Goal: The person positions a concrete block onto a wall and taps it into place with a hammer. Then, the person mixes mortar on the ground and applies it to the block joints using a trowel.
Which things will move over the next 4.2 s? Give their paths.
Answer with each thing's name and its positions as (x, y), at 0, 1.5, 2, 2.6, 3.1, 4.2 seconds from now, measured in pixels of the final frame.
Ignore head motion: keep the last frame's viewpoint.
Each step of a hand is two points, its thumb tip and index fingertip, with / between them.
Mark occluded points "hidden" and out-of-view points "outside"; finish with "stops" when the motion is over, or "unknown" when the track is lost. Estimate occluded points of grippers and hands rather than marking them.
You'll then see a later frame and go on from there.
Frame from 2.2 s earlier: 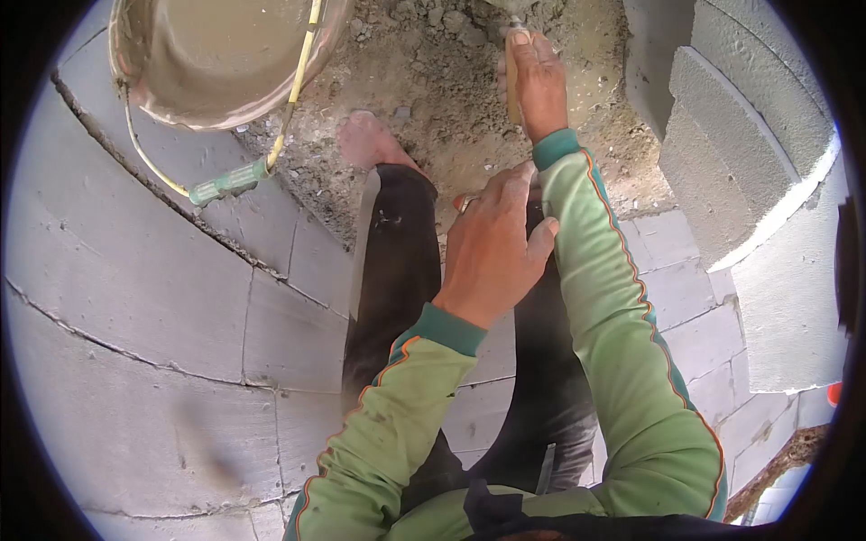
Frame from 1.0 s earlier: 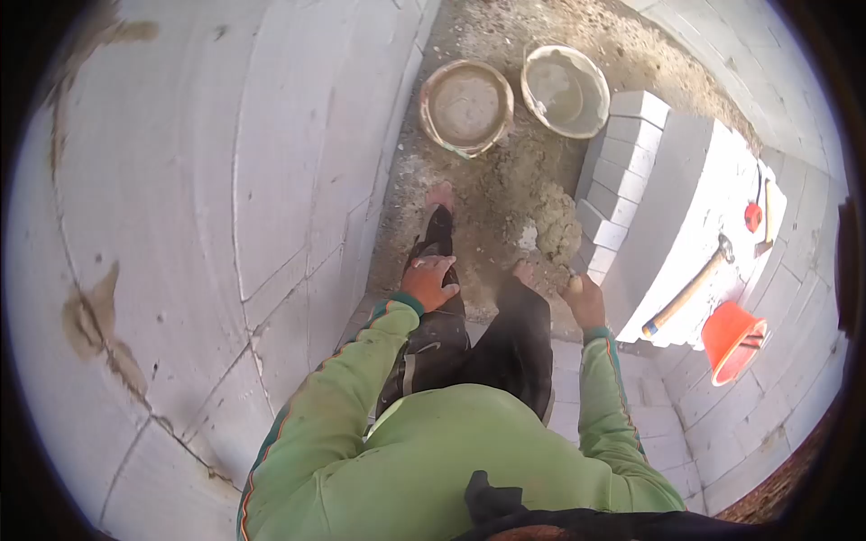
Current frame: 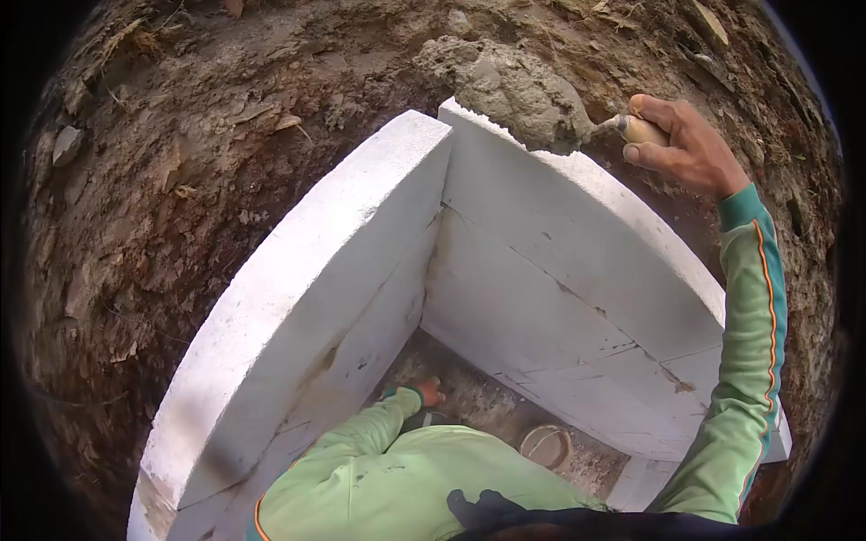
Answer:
steel trowel with wooden handle: (575, 124) (513, 111) (554, 121) (489, 112) (534, 78) (493, 98)
left hand: (443, 399)/(436, 384) (427, 203)/(439, 193) (420, 209)/(443, 198) (414, 210)/(443, 197) unknown
right hand: (627, 152)/(636, 133) (530, 182)/(532, 148) (587, 128)/(600, 157) (531, 133)/(530, 127) (567, 120)/(564, 109) (547, 138)/(538, 113)

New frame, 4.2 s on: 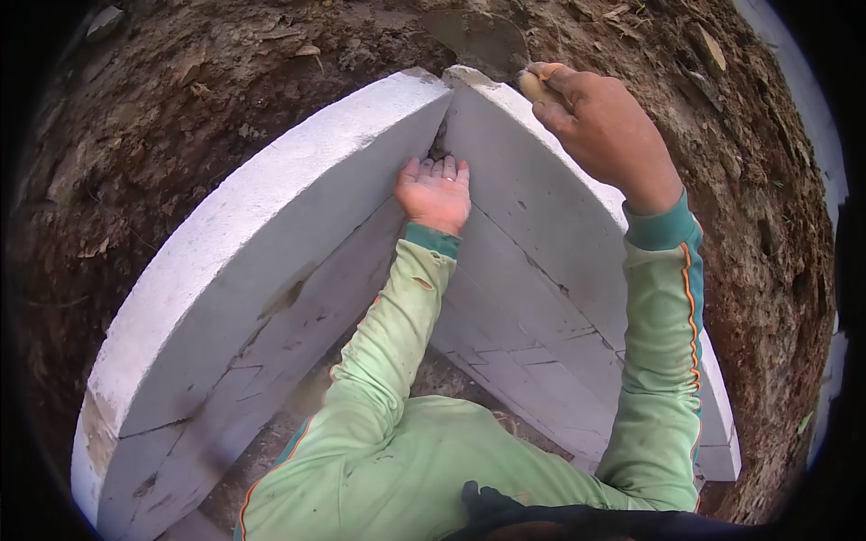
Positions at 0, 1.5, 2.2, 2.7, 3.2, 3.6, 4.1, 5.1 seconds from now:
steel trowel with wooden handle: (501, 60) (504, 168) (557, 128) (553, 271) (562, 148) (502, 71) (493, 203) (417, 217)
left hand: (409, 158)/(430, 156) (403, 170)/(430, 165) (433, 273)/(449, 275) (383, 339)/(390, 337) (411, 325)/(413, 320) (385, 349)/(384, 344) (356, 376)/(352, 376) (327, 439)/(320, 436)
right hand: (542, 100)/(537, 81) (492, 246)/(507, 200) (553, 194)/(523, 172) (532, 334)/(552, 301) (577, 225)/(581, 187) (573, 91)/(558, 71) (492, 258)/(501, 242) (421, 258)/(427, 245)

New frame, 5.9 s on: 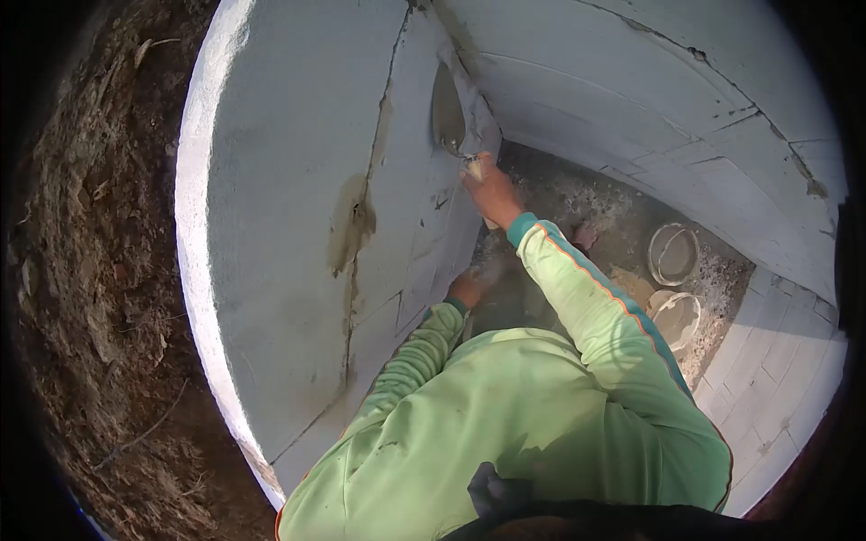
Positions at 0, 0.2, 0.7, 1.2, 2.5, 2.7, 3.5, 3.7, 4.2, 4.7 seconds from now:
steel trowel with wooden handle: (453, 133) (438, 207) (395, 315) (577, 333) (581, 274) (555, 247) (544, 197) (567, 225) (584, 222) (612, 308)
left hand: (488, 281)/(479, 269) (489, 288)/(485, 278) (484, 312)/(475, 301) (486, 312)/(479, 303) (505, 325)/(505, 300) (507, 319)/(505, 295) (499, 306)/(494, 284) (499, 307)/(494, 286) (502, 310)/(500, 288) (503, 311)/(502, 290)
right hand: (460, 168)/(473, 160) (456, 237)/(453, 244) (441, 338)/(448, 312) (562, 339)/(560, 342) (570, 275)/(567, 277) (547, 258)/(546, 262) (539, 203)/(538, 207) (556, 233)/(553, 236) (578, 229)/(574, 232) (603, 306)/(602, 314)

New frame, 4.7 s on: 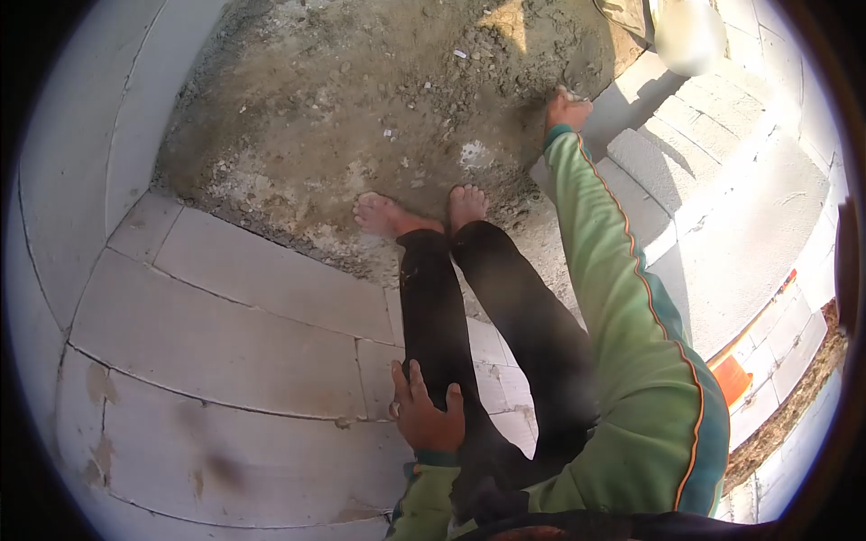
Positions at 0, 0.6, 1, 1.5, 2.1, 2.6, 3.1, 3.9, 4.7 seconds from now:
steel trowel with wooden handle: (571, 74) (550, 34) (512, 50) (492, 82) (693, 209) hidden hidden hidden hidden
left hand: (453, 390)/(412, 365) (466, 383)/(425, 360) (467, 384)/(426, 359) (461, 383)/(417, 359) (473, 471)/(423, 449) outside unknown
right hand: (555, 87)/(568, 98) (545, 42)/(561, 44) (506, 76)/(503, 83) (497, 90)/(496, 100) (683, 312)/(698, 238) unknown

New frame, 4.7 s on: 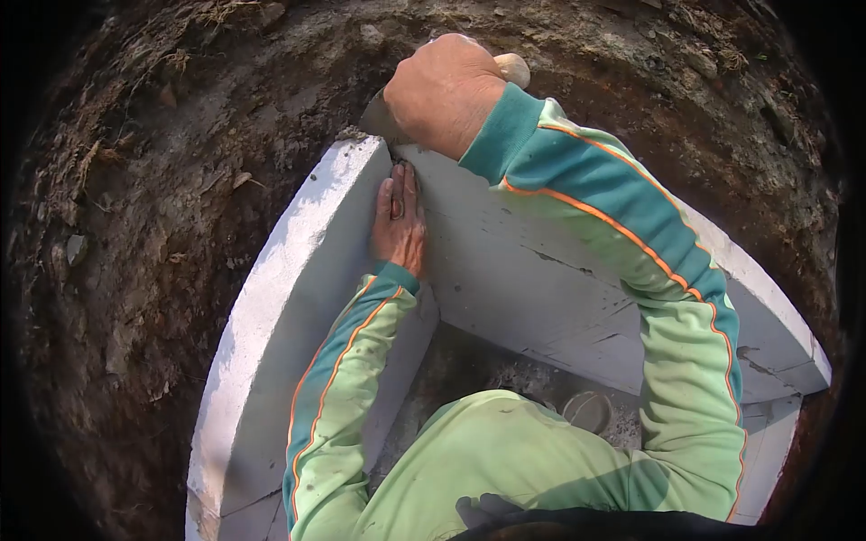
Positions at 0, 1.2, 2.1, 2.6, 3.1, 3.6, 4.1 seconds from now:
steel trowel with wooden handle: (386, 115) (583, 171) (478, 193) (460, 291) (442, 324) (430, 318) hidden
flat brownish stone: hidden hidden outside outside outside (389, 44) (365, 133)
left hand: (408, 214)/(410, 178) (437, 317)/(429, 307) (516, 221)/(530, 179) (521, 288)/(530, 281) (493, 319)/(496, 307) (473, 314)/(484, 304) (455, 318)/(460, 314)
right hand: (431, 122)/(433, 121) (585, 167)/(597, 162) (535, 218)/(540, 188) outside outside (371, 51)/(368, 49) (482, 145)/(458, 123)

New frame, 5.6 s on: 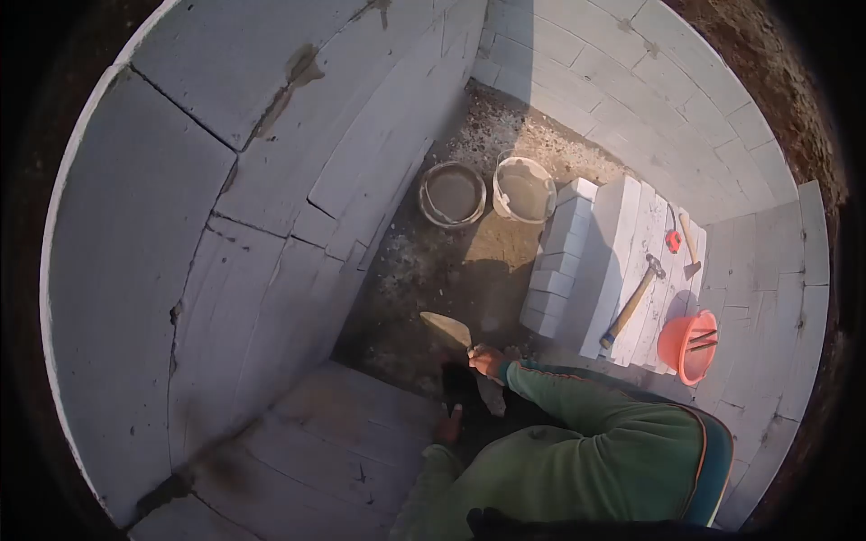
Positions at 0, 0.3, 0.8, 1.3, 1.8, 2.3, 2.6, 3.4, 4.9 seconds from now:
steel trowel with wooden handle: (460, 339) (497, 354) (516, 324) (442, 288) (466, 292) (476, 266) (486, 236) (503, 297) (500, 356)
left hand: (459, 403)/(443, 402) (482, 393)/(461, 392) (443, 393)/(448, 400) (418, 290)/(401, 264) (422, 293)/(417, 266) (419, 299)/(418, 274) (419, 293)/(418, 270) (416, 296)/(415, 276) (425, 289)/(419, 272)
right hand: (467, 363)/(471, 353) (499, 373)/(508, 363) (515, 338)/(521, 339) (446, 298)/(452, 301) (462, 297)/(465, 301) (468, 267)/(466, 273) (484, 239)/(484, 244) (502, 299)/(509, 305) (506, 347)/(505, 349)

